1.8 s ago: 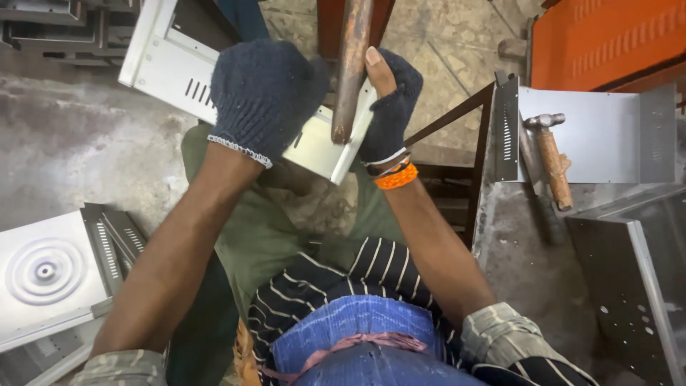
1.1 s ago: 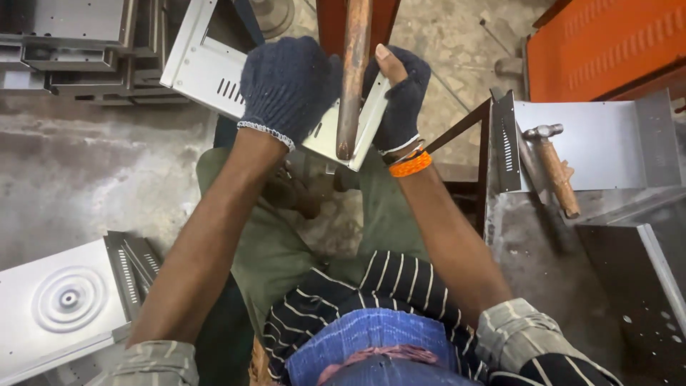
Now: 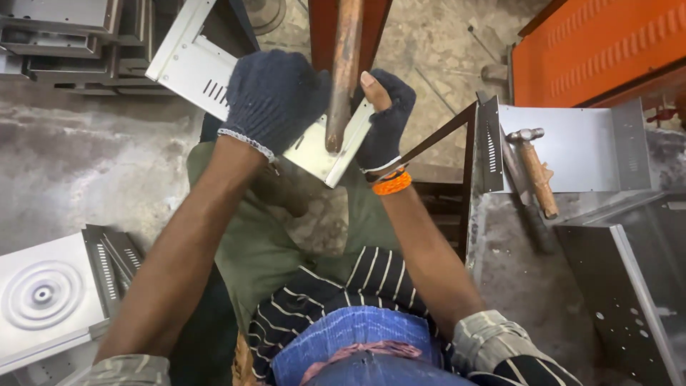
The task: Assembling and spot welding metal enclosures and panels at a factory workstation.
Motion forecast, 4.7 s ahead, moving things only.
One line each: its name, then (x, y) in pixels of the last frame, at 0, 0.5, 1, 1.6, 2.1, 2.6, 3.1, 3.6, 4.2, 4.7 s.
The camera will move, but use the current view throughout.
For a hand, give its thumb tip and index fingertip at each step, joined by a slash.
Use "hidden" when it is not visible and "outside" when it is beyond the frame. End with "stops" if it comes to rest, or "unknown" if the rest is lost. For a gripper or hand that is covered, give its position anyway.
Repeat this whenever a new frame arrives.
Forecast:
vented sheet-metal enclosure with side panel: (266, 102) (269, 113) (276, 176) (569, 246) (671, 250) (661, 259) stops
vented metal panel with embossed rings: (45, 295) (45, 295) (45, 295) (45, 295) (45, 295) (45, 295) (45, 295) (45, 295) outside outside
left hand: (330, 75)/(301, 91) (325, 85)/(300, 107) (345, 152)/(327, 185) outside (617, 343)/(631, 333) (533, 267)/(532, 256) (172, 268)/(154, 272) (106, 323)/(29, 361) (93, 251)/(71, 272) (20, 252)/outside
right hand: (367, 77)/(362, 91) (368, 86)/(365, 107) (399, 122)/(387, 149) outside outside (556, 218)/(557, 221) (279, 283)/(298, 269) (251, 283)/(270, 269) (244, 275)/(264, 262) (184, 265)/(160, 233)

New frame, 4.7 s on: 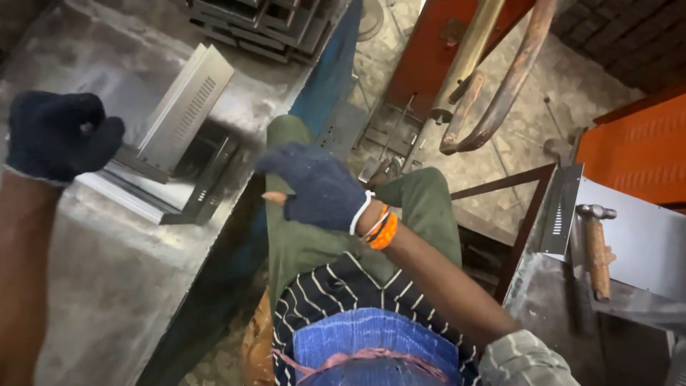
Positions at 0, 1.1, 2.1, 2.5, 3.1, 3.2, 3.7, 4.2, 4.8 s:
vented metal panel with embossed rings: (134, 107) outside (484, 95) (494, 126) (486, 111) (484, 107) (475, 101) (478, 108) (483, 117)
narrow flanged metal side panel with holes: hidden outside outside outside outside outside (307, 138) (296, 157) (285, 163)
left hand: (123, 140)/(100, 143) (547, 235)/(542, 213) outside unknown
right hand: (267, 201)/(261, 165) (544, 250)/(529, 232) (420, 230)/(439, 204) (453, 220)/(449, 205) (452, 209)/(438, 201) (453, 208)/(441, 196) (450, 205)/(441, 189) (450, 213)/(442, 198) (458, 209)/(443, 194)

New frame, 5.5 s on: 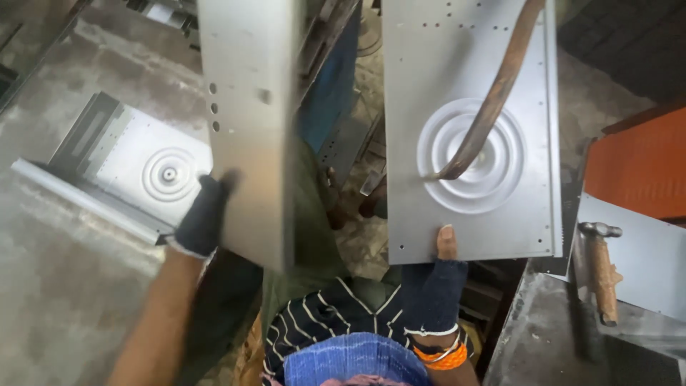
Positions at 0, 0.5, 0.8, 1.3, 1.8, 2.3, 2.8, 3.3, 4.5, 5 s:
vented metal panel with embossed rings: (472, 129) (478, 141) (470, 138) (467, 129) (472, 129) (477, 130) (526, 93) (521, 107) (443, 120) (528, 143)
narrow flanged metal side panel with holes: (252, 123) (341, 161) (373, 149) (371, 128) (382, 122) (385, 122) (422, 87) (424, 91) (393, 191) (485, 221)
left hand: (240, 184)/(250, 177) (356, 194)/(370, 209) (363, 175)/(391, 181) (363, 162)/(394, 165) (398, 186)/(406, 180) (408, 172)/(412, 142) (445, 116)/(433, 62) (446, 138)/(434, 82) (292, 103)/(289, 84) (397, 130)/(394, 98)
right hand: (452, 232)/(443, 216) (452, 242)/(451, 224) (450, 238)/(443, 222) (434, 245)/(440, 221) (439, 253)/(447, 229) (531, 218)/(540, 190) (551, 221)/(548, 199) (599, 163)/(574, 141) (525, 212)/(516, 187) (621, 228)/(601, 218)

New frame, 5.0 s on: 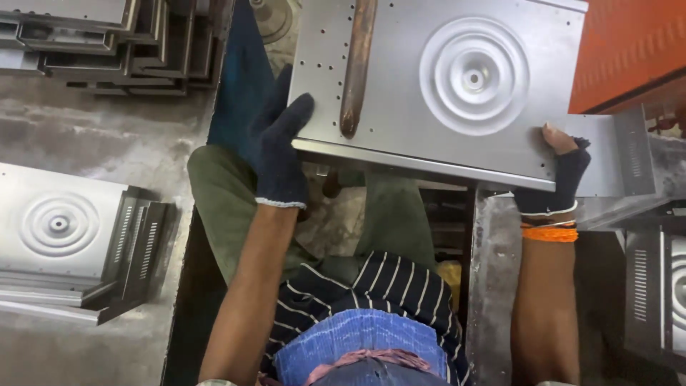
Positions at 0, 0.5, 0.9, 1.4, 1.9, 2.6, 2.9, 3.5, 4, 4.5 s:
vented metal panel with embossed rings: (439, 77) (486, 73) (501, 60) (507, 74) (457, 51) (406, 54) (370, 57) (317, 56) (283, 47) (384, 58)
narrow flanged metal side panel with holes: (423, 168) (463, 171) (485, 158) (488, 172) (446, 150) (400, 154) (361, 155) (309, 152) (272, 148) (365, 156)
left hand: (304, 104)/(293, 71) (340, 107)/(324, 70) (359, 127)/(341, 72) (411, 172)/(348, 81) (362, 163)/(306, 79) (311, 157)/(260, 89) (280, 160)/(220, 94) (223, 154)/(170, 85) (127, 81)/(147, 65) (252, 121)/(274, 105)
right hand: (551, 134)/(533, 130) (596, 131)/(569, 120) (619, 117)/(604, 94) (623, 123)/(589, 102) (575, 105)/(567, 114) (508, 113)/(491, 101) (491, 107)/(470, 98) (437, 108)/(425, 81) (413, 106)/(412, 76) (463, 135)/(451, 119)

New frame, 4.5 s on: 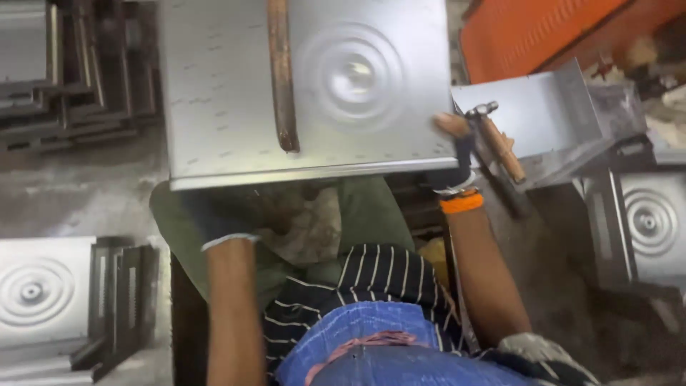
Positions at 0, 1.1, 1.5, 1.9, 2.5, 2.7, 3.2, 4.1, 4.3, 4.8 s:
vented metal panel with embossed rings: (311, 80) (360, 151) (356, 152) (355, 153) (358, 152) (357, 151) (357, 136) (360, 135) (357, 155) (348, 239)
narrow flanged metal side panel with holes: (314, 175) (277, 175) (274, 174) (275, 173) (277, 172) (278, 172) (276, 155) (281, 159) (273, 175) (348, 221)
left hand: (188, 164)/(210, 144) (248, 98)/(262, 120) (249, 97)/(264, 116) (254, 100)/(267, 107) (259, 100)/(269, 112) (259, 102)/(270, 106) (252, 83)/(264, 108) (252, 82)/(265, 100) (241, 103)/(259, 116) (203, 242)/(213, 233)
right hand: (405, 137)/(393, 123) (319, 110)/(355, 127) (319, 114)/(352, 132) (317, 118)/(349, 135) (316, 113)/(351, 131) (317, 112)/(346, 130) (318, 103)/(349, 118) (316, 97)/(352, 112) (317, 120)/(351, 137) (404, 172)/(402, 178)

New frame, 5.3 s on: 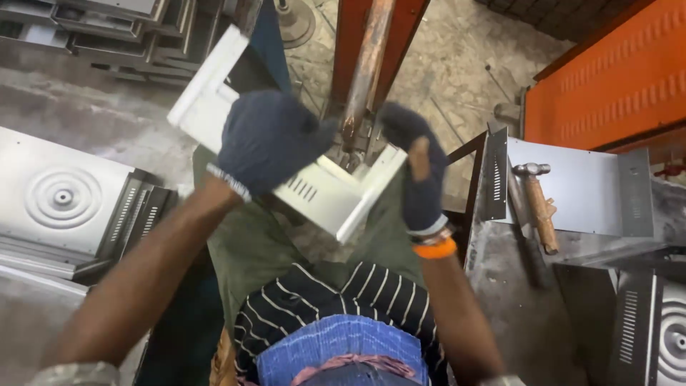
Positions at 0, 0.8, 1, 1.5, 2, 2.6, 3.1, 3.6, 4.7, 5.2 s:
vented metal panel with embossed rings: (284, 166) (273, 121) (272, 120) (275, 120) (285, 98) (281, 104) (278, 124) (397, 248) outside outside
narrow flanged metal side panel with holes: (371, 195) (367, 154) (368, 153) (368, 148) (376, 127) (370, 139) (369, 151) (527, 260) outside outside
left hand: (332, 122)/(304, 150) (329, 76)/(300, 95) (329, 75)/(297, 96) (329, 72)/(301, 94) (337, 52)/(310, 68) (337, 59)/(311, 78) (334, 75)/(306, 95) (441, 209)/(411, 240) (635, 318)/(630, 309) (558, 264)/(549, 255)
right hand: (416, 134)/(404, 114) (389, 84)/(379, 100) (391, 81)/(379, 96) (392, 76)/(384, 81) (396, 53)/(391, 73) (393, 71)/(387, 79) (399, 85)/(383, 98) (542, 141)/(505, 171) outside (541, 230)/(553, 225)

